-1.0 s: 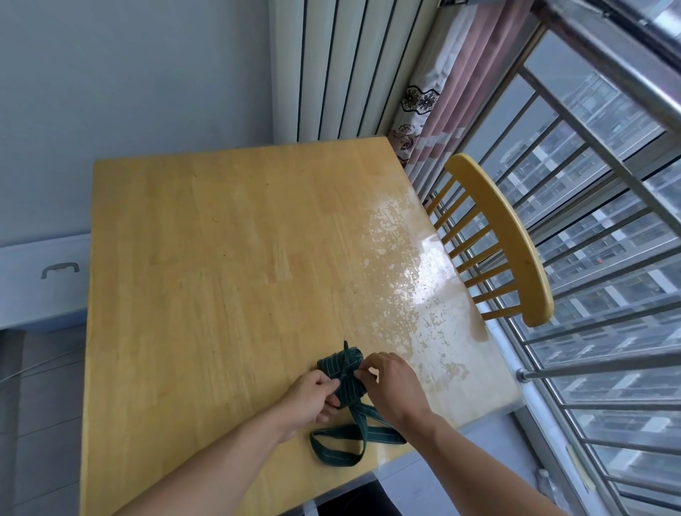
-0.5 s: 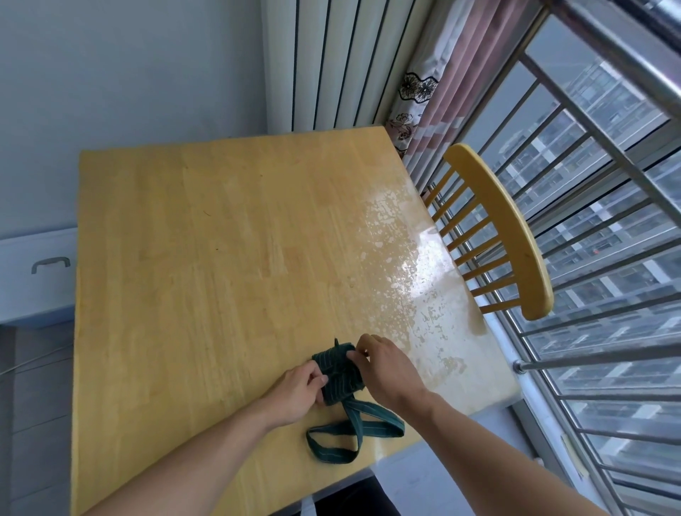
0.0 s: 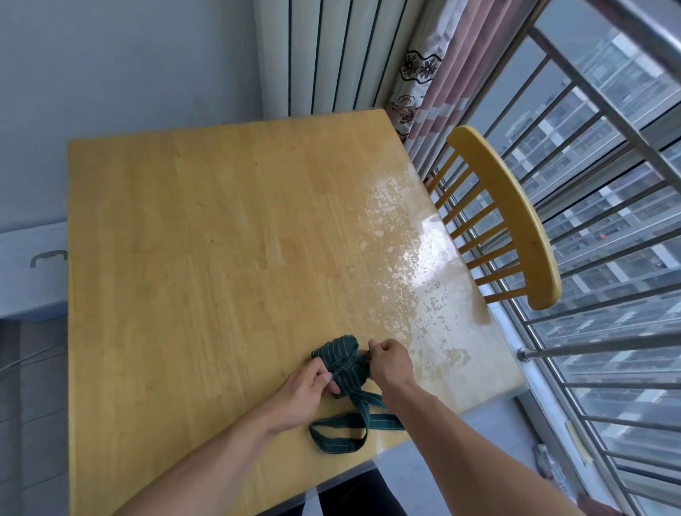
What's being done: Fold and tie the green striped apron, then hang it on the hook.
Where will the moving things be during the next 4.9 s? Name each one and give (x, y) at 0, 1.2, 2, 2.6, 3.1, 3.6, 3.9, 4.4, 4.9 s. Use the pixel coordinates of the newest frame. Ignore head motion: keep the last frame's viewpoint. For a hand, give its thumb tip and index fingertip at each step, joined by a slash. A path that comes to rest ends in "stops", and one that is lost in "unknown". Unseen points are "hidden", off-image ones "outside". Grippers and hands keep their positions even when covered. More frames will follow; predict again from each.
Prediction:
rolled green striped apron: (343, 364) (361, 341) outside hidden hidden hidden hidden hidden hidden
left hand: (327, 372)/(329, 388) (369, 296)/(359, 313) outside unknown
right hand: (376, 342)/(370, 352) (368, 346)/(383, 313) outside unknown

